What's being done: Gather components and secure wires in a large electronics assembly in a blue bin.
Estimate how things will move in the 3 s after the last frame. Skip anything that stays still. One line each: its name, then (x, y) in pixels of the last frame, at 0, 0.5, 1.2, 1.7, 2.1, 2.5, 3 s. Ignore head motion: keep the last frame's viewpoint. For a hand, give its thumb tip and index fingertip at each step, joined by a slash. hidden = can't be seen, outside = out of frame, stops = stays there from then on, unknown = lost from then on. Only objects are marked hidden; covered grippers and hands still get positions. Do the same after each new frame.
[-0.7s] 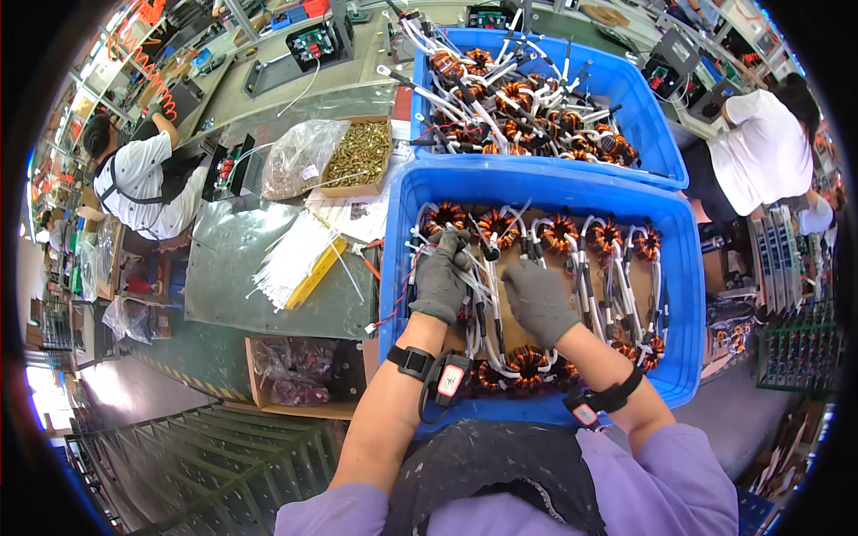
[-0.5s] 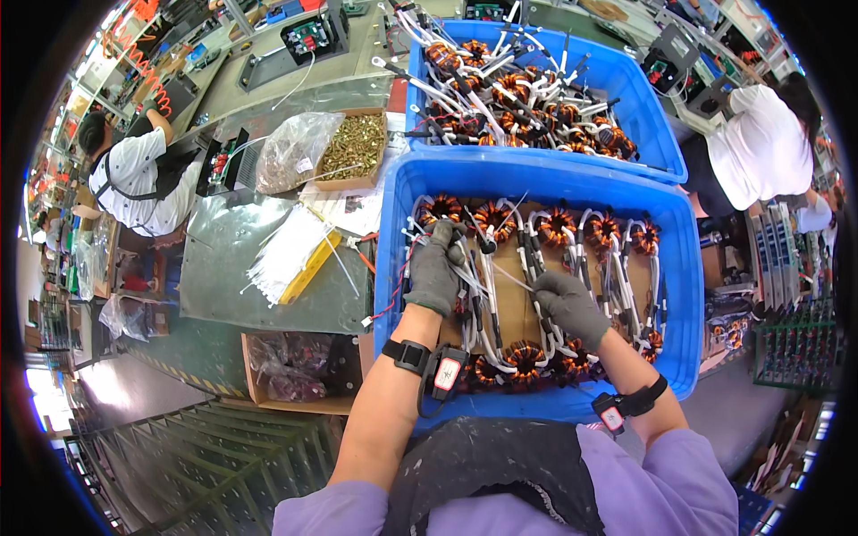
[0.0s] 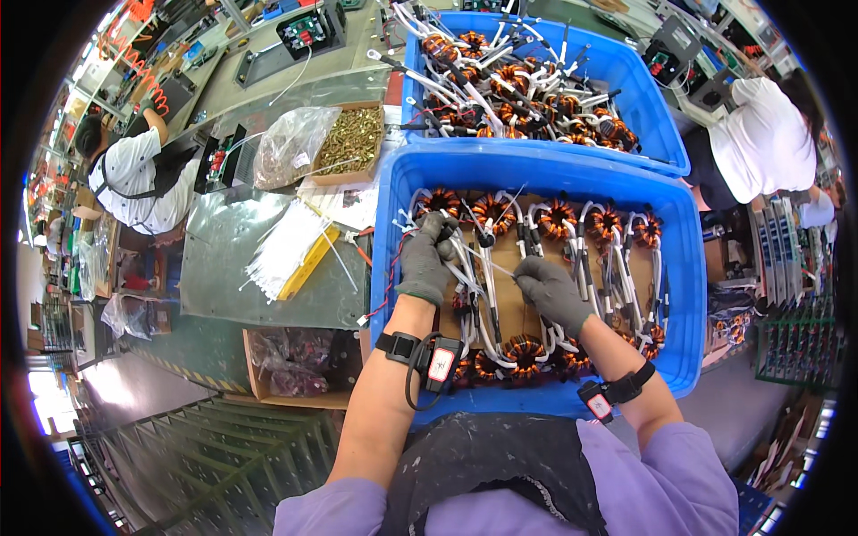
single white zip tie: (489, 263) (486, 262) (482, 262) (479, 247) hidden hidden hidden
left hand: (435, 212)/(450, 222) (429, 214)/(439, 219) (430, 215)/(442, 223) (449, 228)/(461, 232) (454, 242)/(461, 237) stops
right hand: (521, 279)/(519, 280) (517, 276)/(516, 274) (511, 277)/(509, 276) (506, 245)/(501, 237) (476, 219)/(471, 212) (472, 219)/(465, 213) (476, 224)/(464, 219)

